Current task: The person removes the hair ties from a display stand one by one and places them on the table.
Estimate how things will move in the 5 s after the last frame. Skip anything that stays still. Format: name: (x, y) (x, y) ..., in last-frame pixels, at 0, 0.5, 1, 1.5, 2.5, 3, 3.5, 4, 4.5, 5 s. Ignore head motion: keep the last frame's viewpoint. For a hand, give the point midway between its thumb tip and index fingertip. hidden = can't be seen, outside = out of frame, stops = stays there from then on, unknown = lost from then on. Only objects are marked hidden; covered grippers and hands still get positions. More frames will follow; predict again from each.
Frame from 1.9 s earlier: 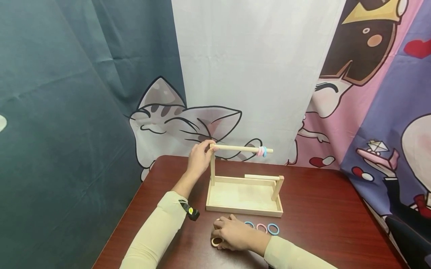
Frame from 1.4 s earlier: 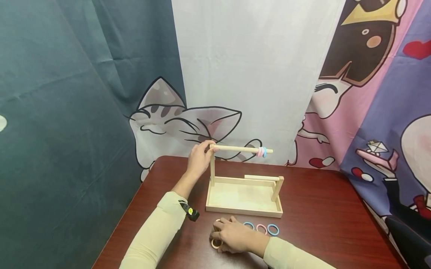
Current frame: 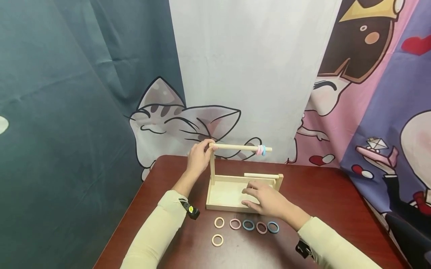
blue hair tie: (263, 150) (263, 150) (263, 150) (263, 150) (263, 150) (264, 151) (266, 151) (269, 151) (273, 149) (275, 152)
right hand: (242, 199) (252, 186) (260, 175) (267, 167) (266, 152) (263, 152) (265, 151) (268, 152) (271, 151) (274, 154)

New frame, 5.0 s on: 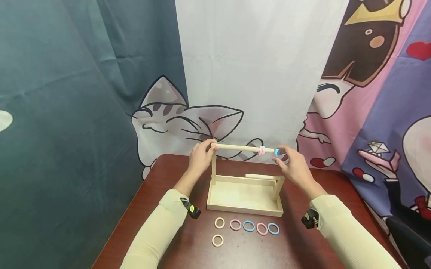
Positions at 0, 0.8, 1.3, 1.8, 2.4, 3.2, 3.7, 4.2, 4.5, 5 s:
blue hair tie: (277, 153) (274, 160) (267, 169) (262, 174) (255, 189) (240, 222) (234, 238) stops
right hand: (276, 155) (273, 163) (266, 172) (260, 178) (252, 191) (238, 225) (231, 241) (230, 243) (231, 240) (238, 229)

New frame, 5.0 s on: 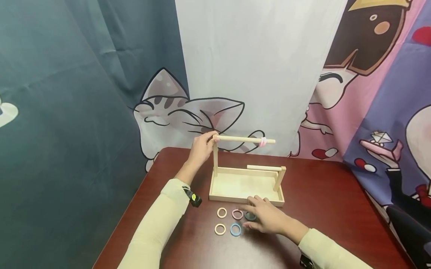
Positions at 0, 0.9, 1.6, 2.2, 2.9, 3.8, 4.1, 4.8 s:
pink hair tie: (264, 142) (264, 142) (264, 142) (264, 143) (267, 143) (274, 143) (274, 143) (279, 144)
right hand: (240, 219) (273, 167) (272, 147) (264, 143) (267, 143) (271, 143) (273, 144) (279, 146)

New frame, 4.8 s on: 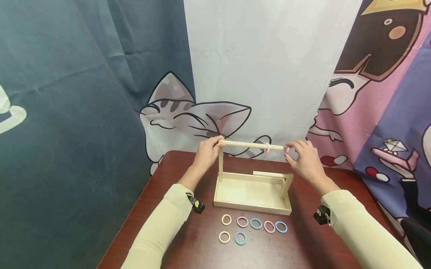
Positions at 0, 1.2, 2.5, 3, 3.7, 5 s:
pink hair tie: (287, 150) (279, 181) (266, 212) (261, 228) (257, 237) (257, 237)
right hand: (286, 152) (278, 183) (265, 217) (262, 235) (257, 245) (257, 229)

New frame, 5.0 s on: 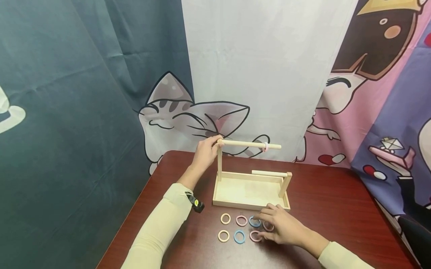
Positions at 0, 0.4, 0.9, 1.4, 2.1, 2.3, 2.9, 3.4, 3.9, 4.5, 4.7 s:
pink hair tie: (265, 147) (265, 147) (265, 147) (265, 147) (265, 147) (265, 147) (265, 148) (269, 148) (280, 148) (285, 149) (287, 153)
right hand: (256, 228) (263, 209) (272, 181) (276, 166) (283, 154) (280, 149) (264, 148) (267, 147) (277, 148) (283, 150) (286, 153)

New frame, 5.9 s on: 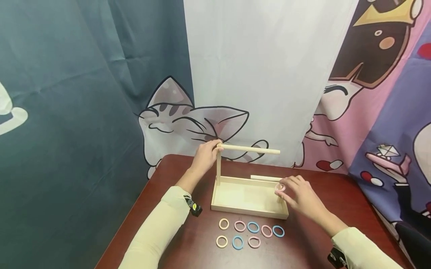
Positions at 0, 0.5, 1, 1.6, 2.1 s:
pink hair tie: (280, 188) (278, 198) (274, 214) (269, 231) (268, 242)
right hand: (279, 189) (276, 200) (272, 217) (267, 234) (265, 245)

